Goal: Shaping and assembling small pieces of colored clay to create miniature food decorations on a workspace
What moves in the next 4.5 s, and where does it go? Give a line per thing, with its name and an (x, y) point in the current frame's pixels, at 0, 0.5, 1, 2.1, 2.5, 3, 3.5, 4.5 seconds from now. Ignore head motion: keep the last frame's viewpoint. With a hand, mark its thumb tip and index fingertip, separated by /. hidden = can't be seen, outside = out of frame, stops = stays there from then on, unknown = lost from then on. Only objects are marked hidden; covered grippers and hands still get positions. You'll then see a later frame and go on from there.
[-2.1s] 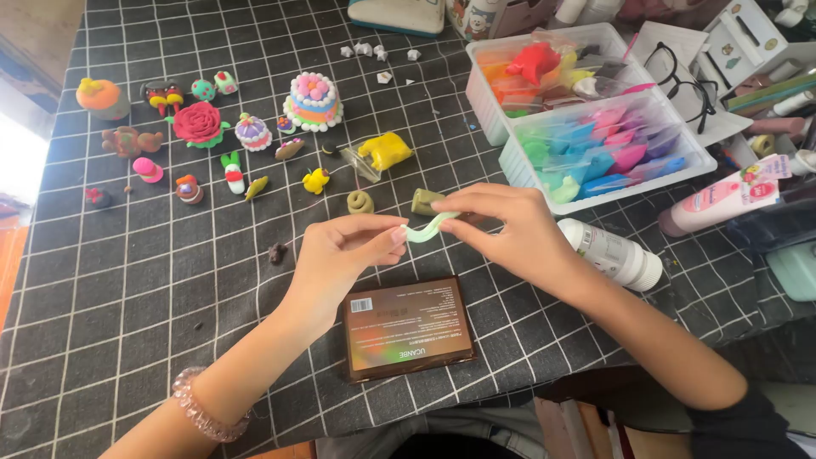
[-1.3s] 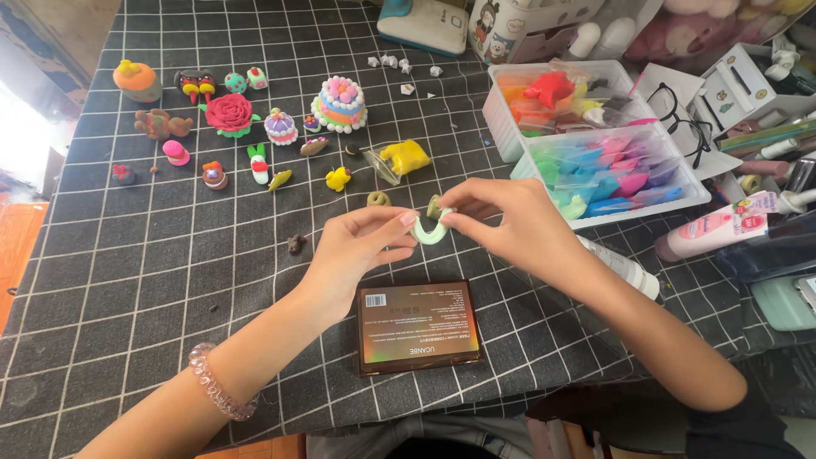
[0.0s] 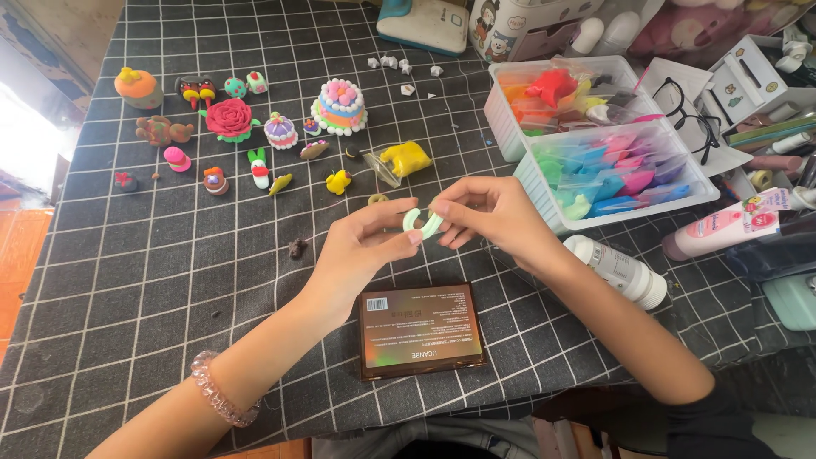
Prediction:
mint green clay strip: (422, 229) (439, 217) (452, 199) (462, 196) (459, 236) (431, 265) (460, 259) (451, 258)
clear plastic ruler: hidden (530, 272) (530, 272) (530, 272) (530, 272) (530, 272) (519, 259) (459, 256)
left hand: (425, 236)/(415, 203) (442, 228)/(435, 195) (444, 203)/(439, 192) (439, 200)/(450, 183) (441, 247)/(454, 232) (416, 272)/(416, 263) (449, 264)/(446, 260) (437, 265)/(428, 270)
right hand: (434, 209)/(429, 205) (456, 217)/(445, 197) (471, 204)/(468, 193) (477, 213)/(474, 193) (492, 238)/(486, 208) (540, 294)/(548, 287) (541, 300)/(544, 273) (485, 296)/(472, 261)

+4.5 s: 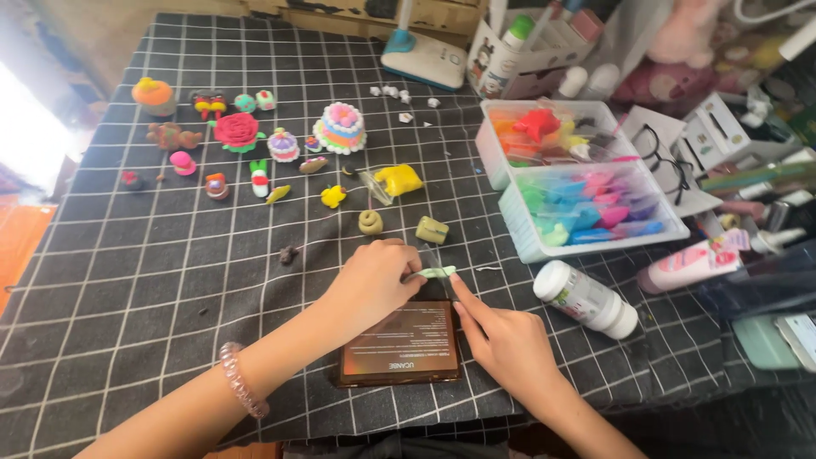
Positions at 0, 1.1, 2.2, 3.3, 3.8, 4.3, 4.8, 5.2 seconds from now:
mint green clay strip: (433, 273) (439, 278) (441, 277) (439, 255) (441, 256) (452, 260) (467, 222) (450, 227)
clear plastic ruler: (441, 272) (443, 273) (494, 264) (531, 389) stops
left hand: (420, 279)/(411, 283) (423, 283)/(421, 288) (425, 282)/(430, 277) (428, 254)/(441, 235) (445, 272)/(448, 240) (438, 263)/(453, 254) (455, 233)/(465, 218) (438, 225)/(446, 214)
right hand: (464, 312)/(453, 277) (466, 319)/(456, 285) (496, 300)/(504, 271) (461, 275)/(456, 245) (454, 263)/(451, 247) (466, 266)/(462, 252) (475, 233)/(477, 215) (459, 235)/(457, 221)

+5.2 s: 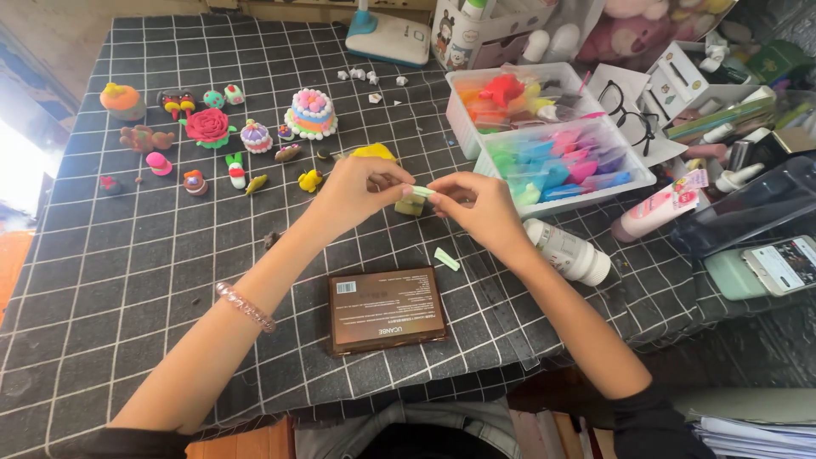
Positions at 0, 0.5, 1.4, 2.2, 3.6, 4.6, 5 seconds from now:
mint green clay strip: (422, 191) (415, 195) (413, 200) (411, 200) (409, 204) (399, 208) (397, 240)
short mint green clay strip: (446, 259) (446, 259) (446, 259) (446, 259) (446, 259) (446, 259) (451, 240)
olive clay roll with blue swirl: (409, 205) (409, 205) (409, 205) (409, 205) (424, 209) (406, 216) (397, 232)
left hand: (410, 190)/(416, 179) (398, 195)/(406, 186) (395, 201)/(404, 194) (385, 216)/(392, 201) (404, 222)/(421, 172) (414, 210)/(410, 195) (392, 199)/(387, 213)
right hand: (431, 198)/(429, 186) (428, 205)/(424, 191) (426, 208)/(422, 193) (443, 215)/(426, 202) (418, 231)/(420, 187) (444, 246)/(448, 231) (454, 248)/(452, 238)

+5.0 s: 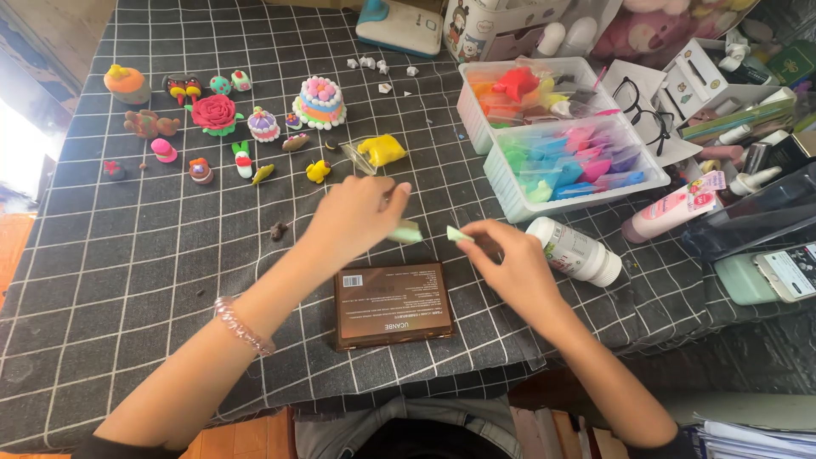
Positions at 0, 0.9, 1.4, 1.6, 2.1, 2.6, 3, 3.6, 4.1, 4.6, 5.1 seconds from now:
mint green clay strip: (405, 235) (392, 257) (392, 257) (392, 257) (395, 233) (395, 228) (398, 225) (400, 225) (402, 225) (401, 224) (394, 181)
short mint green clay strip: (459, 236) (447, 206) (452, 201) (446, 206) (418, 226) (401, 218) (404, 215) (403, 217) (404, 216) (404, 215) (411, 178)
olive clay roll with blue swirl: (405, 227) (394, 241) (394, 241) (395, 243) (396, 224) (399, 234) (403, 232) (400, 232) (398, 233) (399, 230) (405, 202)
left hand: (402, 193)/(396, 207) (432, 206)/(441, 195) (411, 196)/(422, 183) (393, 229)/(409, 231) (385, 247)/(394, 220) (390, 236)/(401, 203) (395, 231)/(394, 212) (395, 229)/(395, 210) (387, 227)/(395, 211) (404, 250)/(403, 215) (388, 209)/(424, 168)
right hand: (463, 245)/(461, 234) (458, 215)/(460, 201) (458, 214)/(467, 193) (454, 219)/(461, 202) (427, 230)/(430, 215) (408, 225)/(412, 212) (409, 221)/(413, 210) (413, 229)/(409, 209) (417, 228)/(408, 209) (417, 231)/(413, 209) (453, 198)/(443, 177)

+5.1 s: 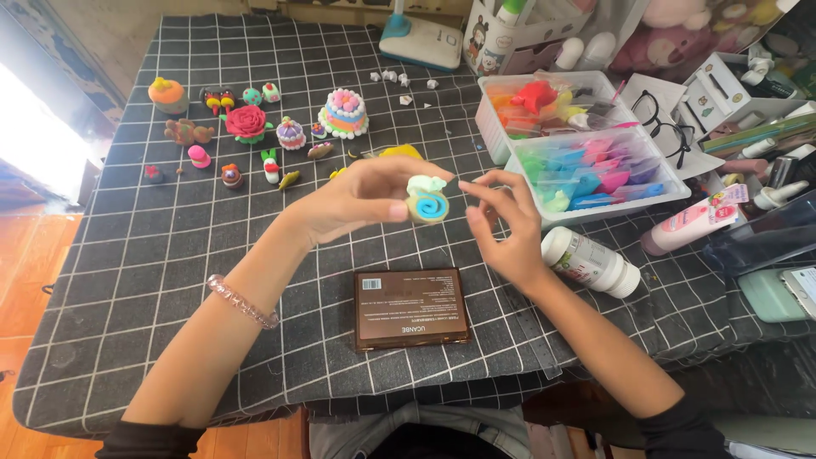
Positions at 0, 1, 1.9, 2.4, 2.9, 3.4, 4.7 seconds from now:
mint green clay strip: (418, 186) (466, 215) (441, 202) (423, 219) stops
short mint green clay strip: (435, 184) (474, 220) (450, 203) (430, 217) (437, 218) stops
olive clay roll with blue swirl: (428, 207) (466, 235) (443, 215) (419, 225) stops
left hand: (413, 213)/(447, 175) (476, 230)/(472, 174) (466, 221)/(455, 163) (443, 241)/(448, 175) (372, 168)/(376, 163) (319, 242)/(294, 223) (394, 98)/(369, 73)
right hand: (473, 205)/(464, 185) (444, 232)/(462, 190) (485, 223)/(501, 176) (534, 192)/(518, 181) (497, 271)/(508, 261) (464, 230)/(470, 219) (458, 230)/(454, 233)

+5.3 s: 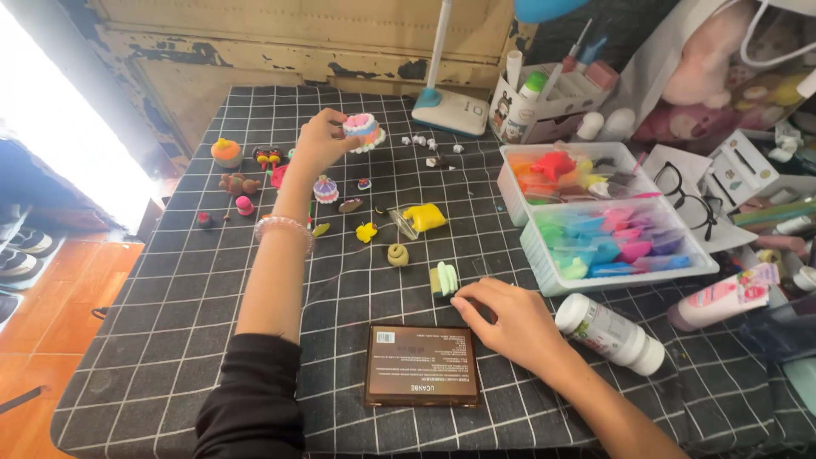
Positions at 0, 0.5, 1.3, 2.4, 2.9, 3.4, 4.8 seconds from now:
mint green clay strip: (444, 278) (444, 278) (434, 283) (436, 286) (437, 289) (435, 291) (449, 299)
short mint green clay strip: (451, 277) (451, 277) (441, 278) (442, 281) (443, 284) (442, 287) (454, 293)
olive clay roll with blue swirl: (439, 283) (439, 283) (437, 290) (437, 292) (437, 294) (437, 297) (442, 316)
tiny purple clay cake with red topping: (363, 184) (360, 174) (356, 160) (327, 173) stops
left hand: (363, 143)/(347, 123) (378, 192)/(358, 180) (350, 172)/(359, 159) (351, 217)/(344, 219) (344, 223)/(346, 206) (352, 222)/(352, 216) (438, 320)/(441, 272)
right hand: (459, 301)/(456, 299) (451, 307)/(452, 309) (456, 298)/(455, 305) (443, 302)/(445, 272) (444, 305)/(441, 277) (436, 306)/(438, 272) (468, 311)/(456, 289)

